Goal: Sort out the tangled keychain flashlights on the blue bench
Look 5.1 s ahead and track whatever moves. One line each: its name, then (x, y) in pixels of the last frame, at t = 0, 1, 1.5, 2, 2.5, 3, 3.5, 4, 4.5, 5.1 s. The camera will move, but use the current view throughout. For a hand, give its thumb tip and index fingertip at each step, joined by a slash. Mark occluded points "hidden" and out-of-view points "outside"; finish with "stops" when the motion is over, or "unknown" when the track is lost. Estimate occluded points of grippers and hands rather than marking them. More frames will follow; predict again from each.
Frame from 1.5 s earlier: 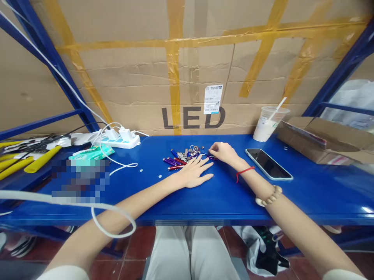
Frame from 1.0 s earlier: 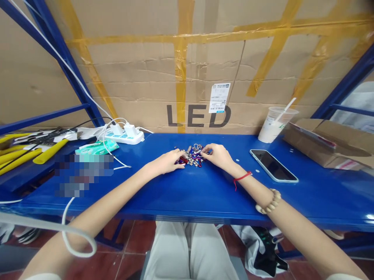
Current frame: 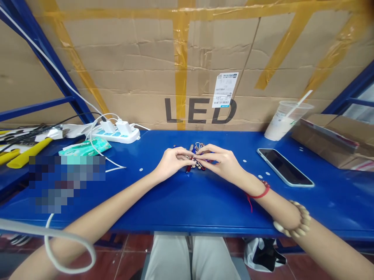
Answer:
red keychain flashlight: (186, 157) (187, 162) (183, 153) (182, 153) (181, 150) (183, 153) (185, 158) (186, 161) (183, 154) (185, 156)
left hand: (198, 163)/(195, 157) (201, 171)/(197, 160) (194, 155)/(192, 151) (192, 151)/(192, 149) (189, 148)/(191, 147) (191, 153)/(193, 150) (194, 159)/(197, 156) (195, 162)/(198, 160) (191, 154)/(192, 148) (191, 156)/(194, 146)
right hand: (199, 161)/(194, 161) (199, 165)/(201, 165) (196, 166)/(196, 161) (192, 168)/(190, 162) (192, 167)/(192, 166) (195, 167)/(194, 166) (196, 154)/(193, 152) (194, 158)/(193, 157) (196, 162)/(198, 158) (198, 166)/(198, 165)

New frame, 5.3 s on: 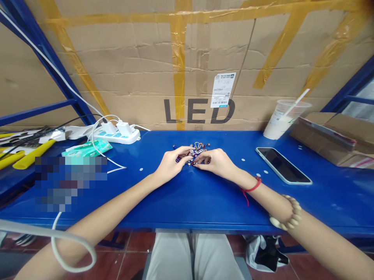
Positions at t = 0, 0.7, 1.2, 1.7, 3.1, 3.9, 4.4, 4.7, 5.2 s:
red keychain flashlight: (185, 156) (186, 158) (181, 152) (183, 154) (187, 160) (191, 165) (186, 156) (184, 154) (183, 155)
left hand: (192, 156)/(194, 148) (194, 162)/(195, 155) (187, 150)/(190, 145) (193, 154)/(192, 151) (196, 160)/(196, 160) (196, 166)/(196, 168) (193, 154)/(195, 151) (190, 147)/(192, 152) (194, 148)/(189, 156)
right hand: (197, 165)/(195, 162) (196, 158)/(193, 159) (206, 153)/(208, 152) (207, 159)/(208, 156) (198, 157)/(197, 157) (194, 161)/(201, 166) (199, 154)/(200, 154) (196, 166)/(195, 165) (196, 155)/(199, 151)

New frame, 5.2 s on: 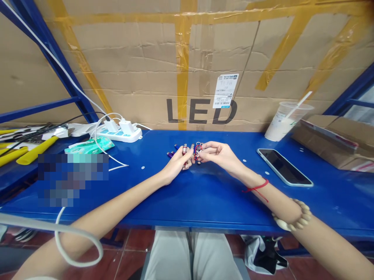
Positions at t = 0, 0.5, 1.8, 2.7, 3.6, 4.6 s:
red keychain flashlight: (185, 154) (185, 155) (183, 153) (192, 155) (193, 172) (190, 171)
left hand: (196, 147)/(191, 155) (195, 153)/(188, 156) (196, 151)/(184, 154) (199, 154)/(196, 163) (196, 168)/(197, 162) (177, 159)/(178, 158)
right hand: (198, 154)/(200, 150) (196, 161)/(193, 152) (196, 160)/(191, 158) (200, 155)/(194, 152) (208, 158)/(208, 156) (198, 165)/(198, 164)

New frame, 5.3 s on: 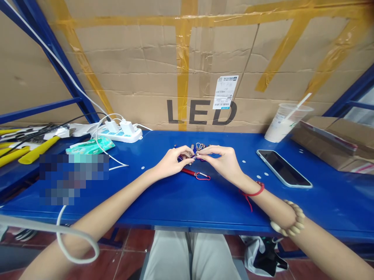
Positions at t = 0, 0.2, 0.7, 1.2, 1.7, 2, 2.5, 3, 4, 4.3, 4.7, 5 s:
blue-purple keychain flashlight: (186, 157) (188, 156) (187, 155) (182, 150) (188, 155) (187, 155) (184, 151) (188, 153) (177, 145) (183, 150) (174, 143) (182, 148)
left hand: (194, 159)/(195, 157) (194, 159)/(194, 157) (194, 158)/(194, 155) (189, 149)/(188, 146) (194, 156)/(195, 153) (195, 156)/(194, 152) (190, 150)/(189, 147) (195, 156)/(194, 152) (182, 143)/(181, 140) (189, 148)/(188, 146) (179, 139)/(178, 138) (189, 148)/(186, 145)
right hand: (198, 155)/(196, 155) (197, 156)/(195, 157) (196, 159)/(193, 159) (193, 166)/(190, 165) (193, 165)/(192, 164) (201, 157)/(199, 157) (197, 162)/(196, 162) (200, 154)/(200, 152) (192, 164)/(184, 161) (191, 167)/(185, 161) (189, 168)/(181, 166) (192, 158)/(189, 157)

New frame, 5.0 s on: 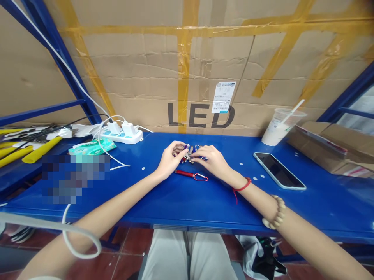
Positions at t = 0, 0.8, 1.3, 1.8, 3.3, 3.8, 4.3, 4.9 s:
blue-purple keychain flashlight: (182, 149) (186, 152) (182, 150) (189, 158) (191, 167) (191, 161) (184, 156) (185, 156)
left hand: (188, 149)/(186, 146) (192, 152)/(191, 149) (189, 149)/(189, 145) (196, 157)/(199, 157) (195, 166)/(200, 166) (196, 161)/(199, 159) (189, 147)/(187, 158) (200, 157)/(190, 157)
right hand: (191, 160)/(189, 158) (205, 144)/(203, 142) (221, 157)/(219, 155) (202, 152)/(197, 147) (197, 164)/(199, 167) (199, 156)/(198, 159) (205, 158)/(203, 160) (196, 159)/(195, 160)

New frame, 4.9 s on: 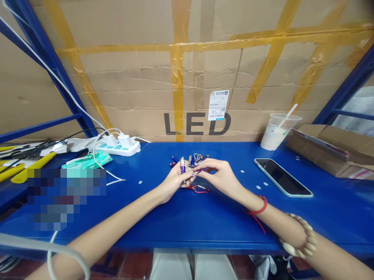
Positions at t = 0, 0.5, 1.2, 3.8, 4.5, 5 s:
blue-purple keychain flashlight: (183, 167) (178, 168) (188, 169) (185, 181) stops
left hand: (199, 168)/(189, 168) (189, 164)/(182, 169) (194, 170)/(191, 174) (178, 170)/(178, 170) (183, 168)/(183, 164) (182, 170)/(186, 166)
right hand: (194, 171)/(194, 171) (194, 178)/(186, 169) (200, 164)/(195, 160) (207, 193)/(205, 188) (192, 173)/(192, 171) (194, 173)/(194, 173)

